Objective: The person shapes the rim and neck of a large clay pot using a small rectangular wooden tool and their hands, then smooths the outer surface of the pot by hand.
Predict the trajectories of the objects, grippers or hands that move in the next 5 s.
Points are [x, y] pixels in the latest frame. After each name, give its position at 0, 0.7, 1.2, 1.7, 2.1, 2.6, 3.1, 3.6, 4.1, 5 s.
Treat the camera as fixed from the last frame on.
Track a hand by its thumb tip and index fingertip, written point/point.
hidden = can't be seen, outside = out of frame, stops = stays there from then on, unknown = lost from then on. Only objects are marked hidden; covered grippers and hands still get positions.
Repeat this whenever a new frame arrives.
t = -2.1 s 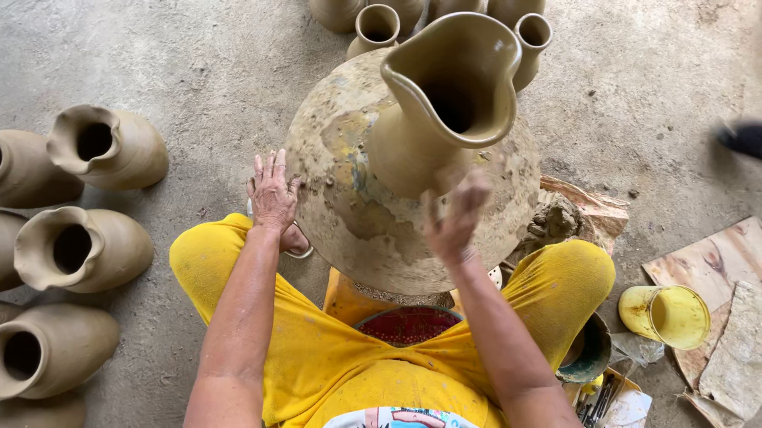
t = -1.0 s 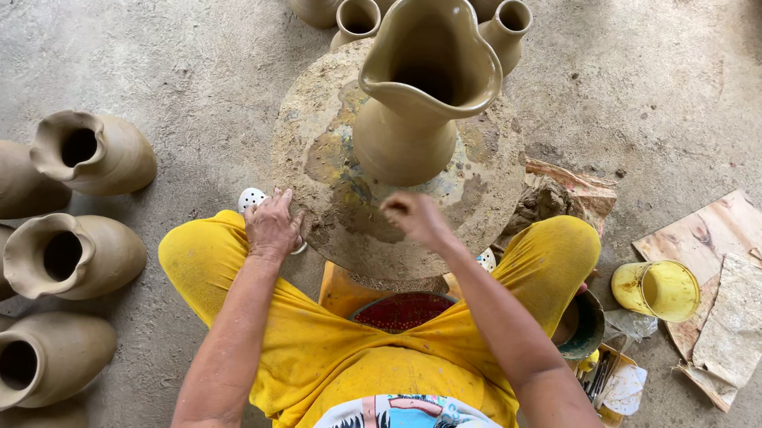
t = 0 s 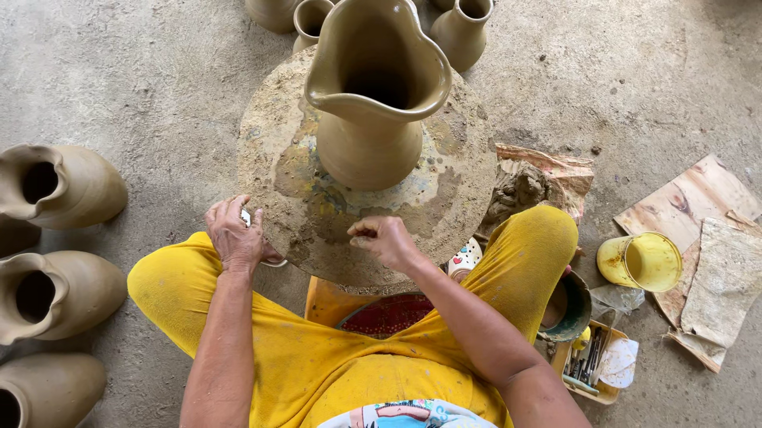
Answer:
tall wet clay pot with wavy rim: [374, 93] [388, 88] [388, 91] [381, 98] stops
left hand: [261, 214]/[246, 197] [282, 221]/[266, 203] [267, 209]/[245, 186] [275, 208]/[238, 177] [275, 208]/[237, 177] [277, 209]/[240, 178] [275, 208]/[256, 184] [272, 207]/[259, 188] [288, 215]/[266, 185] [297, 217]/[264, 185]
right hand: [355, 241]/[350, 235] [584, 168]/[597, 147] [465, 139]/[478, 119] [396, 140]/[413, 101] [412, 124]/[406, 106] [422, 135]/[434, 106] [408, 163]/[420, 138] [403, 149]/[372, 139] [407, 159]/[381, 154] [400, 169]/[428, 141]

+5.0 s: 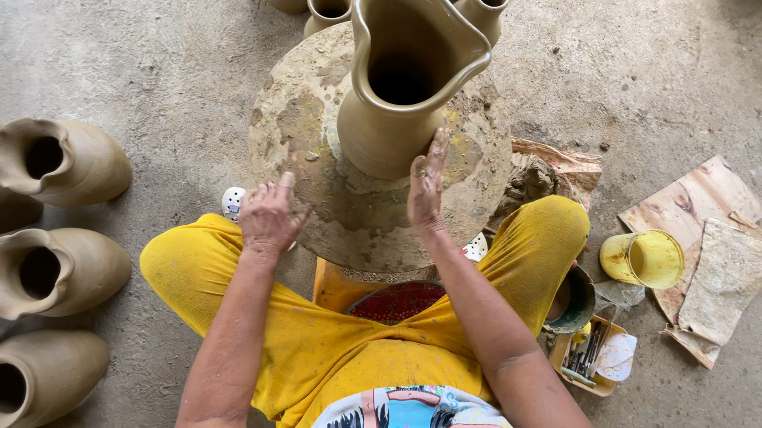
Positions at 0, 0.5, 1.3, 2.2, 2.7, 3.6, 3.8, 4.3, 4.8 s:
tall wet clay pot with wavy rim: [402, 86] [407, 88] [405, 88] [404, 85] [401, 85] [404, 91] [406, 88] [407, 94] [401, 106]
left hand: [312, 203]/[281, 170] [368, 268]/[350, 223] [319, 189]/[287, 162] [310, 166]/[277, 146] [392, 195]/[368, 158] [376, 200]/[382, 164] [380, 205]/[383, 169] [395, 201]/[383, 159] [397, 197]/[383, 150]
right hand: [420, 159]/[446, 133] [425, 162]/[448, 131] [377, 202]/[408, 159] [386, 198]/[400, 159] [411, 196]/[403, 160] [407, 193]/[394, 163] [412, 191]/[394, 163] [426, 186]/[392, 165] [421, 184]/[406, 153]

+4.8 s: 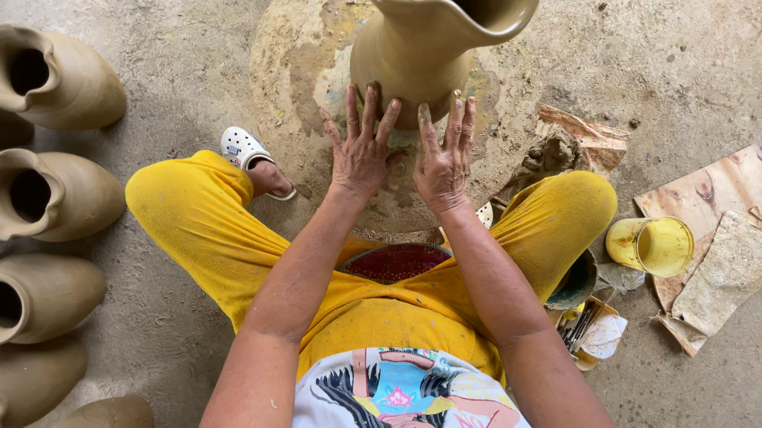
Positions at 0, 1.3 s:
tall wet clay pot with wavy rim: [423, 50] [455, 124]
left hand: [404, 156]/[397, 100] [484, 170]/[486, 126]
right hand: [432, 144]/[422, 107] [415, 135]/[463, 102]

